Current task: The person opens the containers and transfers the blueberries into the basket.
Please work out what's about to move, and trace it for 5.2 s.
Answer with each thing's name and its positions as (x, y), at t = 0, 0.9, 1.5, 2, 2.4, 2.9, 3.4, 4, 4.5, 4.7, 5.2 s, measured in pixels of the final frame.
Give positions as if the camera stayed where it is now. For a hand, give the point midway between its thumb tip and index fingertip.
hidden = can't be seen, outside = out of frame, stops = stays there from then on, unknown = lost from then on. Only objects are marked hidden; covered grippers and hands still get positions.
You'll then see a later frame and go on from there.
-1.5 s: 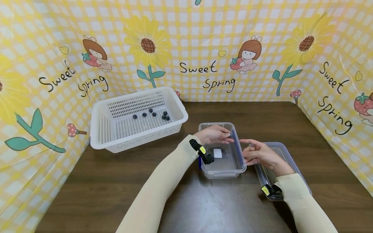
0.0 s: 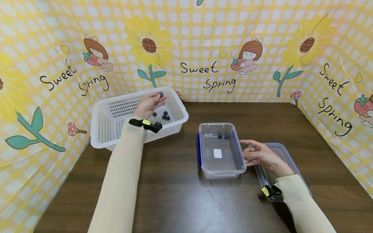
blueberry: (161, 95) hidden hidden (147, 112) stops
blueberry: (220, 135) (220, 135) (220, 135) (220, 135) (220, 135) (220, 135) (227, 140) (231, 144) (232, 133) (228, 126) (210, 105)
left hand: (155, 95) (140, 102) (167, 94) (197, 106) (212, 122) (217, 133) (220, 139) (226, 143) (225, 133) (222, 126) (203, 106)

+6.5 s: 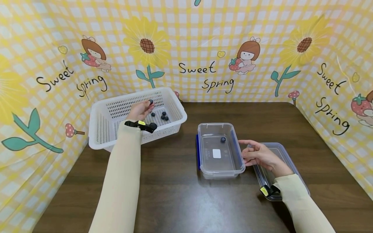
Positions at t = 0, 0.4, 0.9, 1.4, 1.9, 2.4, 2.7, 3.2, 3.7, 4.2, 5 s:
blueberry: (151, 102) (160, 110) stops
blueberry: (223, 140) (223, 140) (223, 140) (223, 140) (223, 140) (223, 140) (223, 140) (228, 142) (229, 142) (228, 138) (199, 111)
left hand: (145, 101) (146, 100) (158, 101) (188, 103) (209, 120) (215, 134) (215, 137) (221, 141) (225, 142) (222, 137) (192, 111)

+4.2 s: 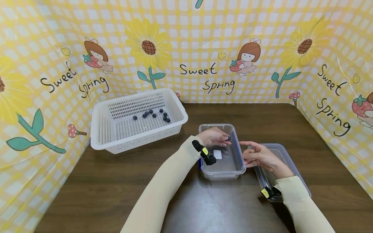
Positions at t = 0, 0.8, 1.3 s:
blueberry: (228, 138) (199, 111) (161, 102)
left hand: (222, 137) (193, 112) (155, 102)

